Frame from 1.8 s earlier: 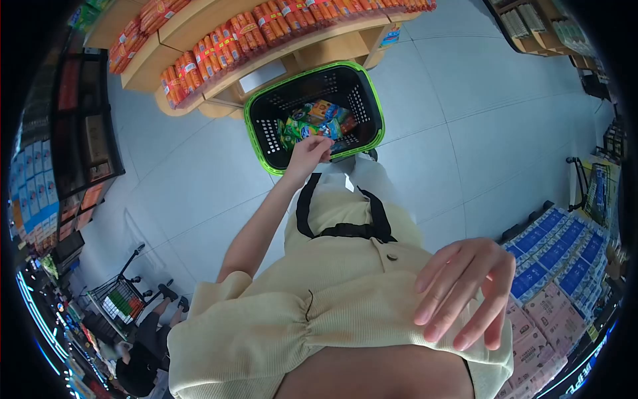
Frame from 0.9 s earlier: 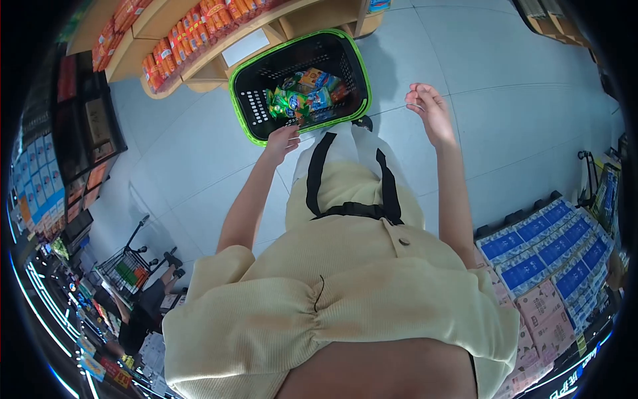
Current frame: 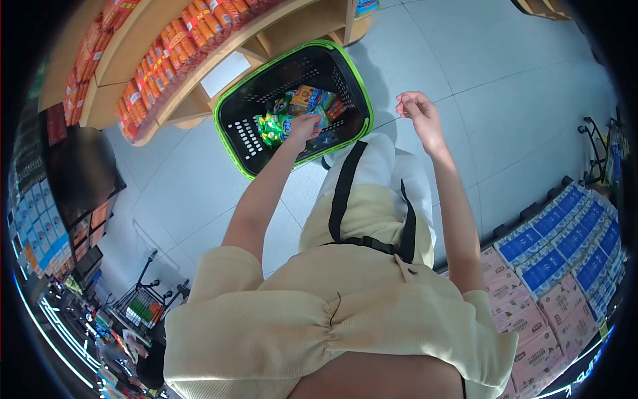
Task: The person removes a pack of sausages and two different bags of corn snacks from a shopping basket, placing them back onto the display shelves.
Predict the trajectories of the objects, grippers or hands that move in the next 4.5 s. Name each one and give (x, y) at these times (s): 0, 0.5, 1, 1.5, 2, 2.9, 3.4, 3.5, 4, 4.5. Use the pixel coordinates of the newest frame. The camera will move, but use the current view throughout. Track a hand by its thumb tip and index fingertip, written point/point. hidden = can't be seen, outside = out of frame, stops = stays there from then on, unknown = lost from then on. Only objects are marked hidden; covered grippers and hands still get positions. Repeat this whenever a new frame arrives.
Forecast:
orange sausage pack in red netting: (336, 110) (336, 110) (338, 101) (339, 109) (316, 118) (335, 237) (269, 292) (248, 291) (168, 266) (122, 207)
left hand: (320, 116)/(320, 118) (338, 110)/(334, 109) (344, 108)/(336, 95) (336, 111)/(334, 103) (322, 121)/(298, 110) (334, 215)/(338, 205) (252, 295)/(252, 270) (232, 301)/(230, 274) (156, 273)/(169, 257) (113, 206)/(127, 198)
right hand: (406, 98)/(399, 99) (350, 112)/(345, 110) (343, 112)/(345, 109) (341, 113)/(342, 108) (329, 133)/(326, 101) (327, 250)/(341, 229) (269, 305)/(275, 278) (249, 299)/(257, 275) (163, 278)/(176, 263) (115, 225)/(131, 201)

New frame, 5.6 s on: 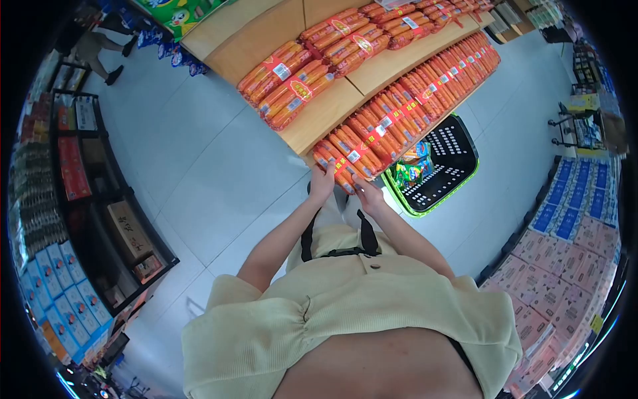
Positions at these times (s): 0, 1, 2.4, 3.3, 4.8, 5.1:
green corn snack bag: (407, 175) (407, 175) (407, 175) (407, 175) (410, 175) (434, 172)
left hand: (332, 161)/(329, 160) (404, 214)/(399, 213) (432, 221)/(428, 223) (437, 197)/(435, 200) (404, 174)/(399, 176) (451, 174)/(447, 177)
right hand: (355, 176)/(358, 176) (448, 240)/(444, 237) (497, 220)/(493, 219) (485, 185)/(482, 186) (424, 171)/(422, 174) (441, 170)/(433, 172)

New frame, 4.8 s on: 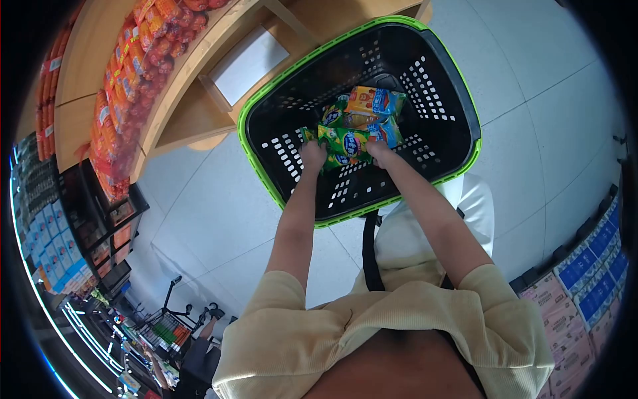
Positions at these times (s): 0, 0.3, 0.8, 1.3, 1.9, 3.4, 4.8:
green corn snack bag: (341, 146) (347, 152) (516, 347) hidden outside hidden hidden
left hand: (324, 144)/(316, 145) (355, 165)/(346, 171) outside/(437, 350) unknown
right hand: (362, 142)/(366, 147) (377, 148)/(359, 149) (601, 320)/(586, 284) unknown

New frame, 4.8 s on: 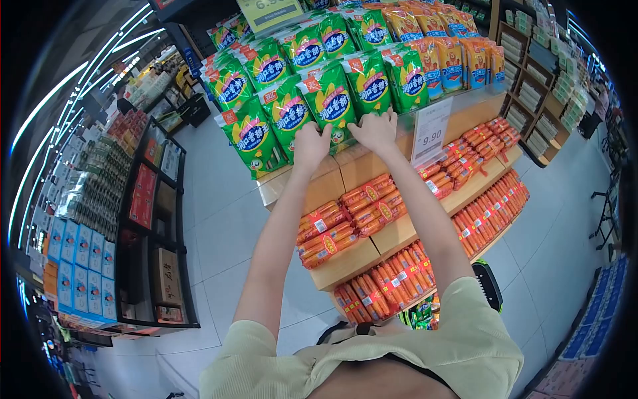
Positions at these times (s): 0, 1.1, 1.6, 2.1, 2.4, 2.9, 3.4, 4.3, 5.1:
green corn snack bag: (330, 105) (358, 123) stops
left hand: (330, 127)/(318, 133) (348, 163)/(349, 166) (403, 320)/(401, 318) (393, 331)/(390, 330) (424, 360)/(422, 358) (439, 353)/(437, 350) (440, 341)/(440, 339) (418, 366)/(416, 368) (435, 339)/(433, 339)
right hand: (351, 126)/(367, 128) (418, 197)/(422, 193) (431, 348)/(432, 347) (401, 381)/(402, 379) (436, 398)/(436, 396) (477, 396)/(477, 394) (495, 380)/(495, 377) (493, 368)/(492, 366) (469, 341)/(470, 333)

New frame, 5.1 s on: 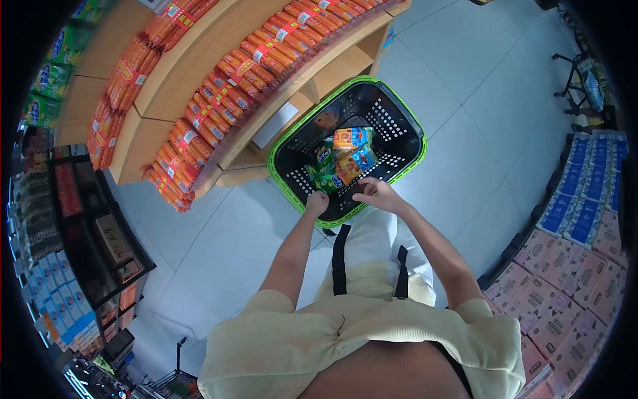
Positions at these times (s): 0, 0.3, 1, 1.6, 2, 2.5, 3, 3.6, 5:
green corn snack bag: (325, 178) (325, 178) (329, 179) (375, 190) (461, 283) (367, 361) (251, 370) (144, 313) (61, 68)
left hand: (326, 197)/(326, 198) (326, 189)/(319, 187) (322, 183)/(315, 182) (381, 250)/(376, 227) (452, 359)/(466, 316) outside outside (125, 374)/(120, 354) unknown
right hand: (355, 199)/(360, 185) (339, 184)/(347, 173) (347, 163)/(346, 173) (394, 171)/(373, 172) (472, 365)/(491, 326) outside outside (139, 379)/(122, 356) unknown

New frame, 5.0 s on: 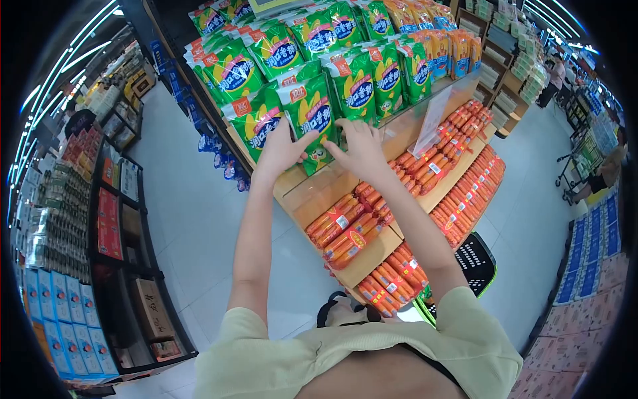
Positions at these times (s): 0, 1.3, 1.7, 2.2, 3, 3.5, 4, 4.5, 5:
left hand: (315, 134)/(300, 128) (324, 150)/(308, 131) (267, 189)/(264, 181) (485, 287)/(489, 281) (471, 314)/(470, 304) (464, 320)/(457, 319) (450, 310)/(444, 312) (441, 289)/(436, 290) (428, 294)/(424, 294)
right hand: (327, 141)/(343, 118) (371, 188)/(371, 182) (485, 276)/(483, 273) (510, 317)/(506, 317) (485, 311)/(483, 312) (483, 323)/(482, 322) (480, 313)/(478, 315) (481, 306)/(478, 307) (458, 300)/(456, 302)

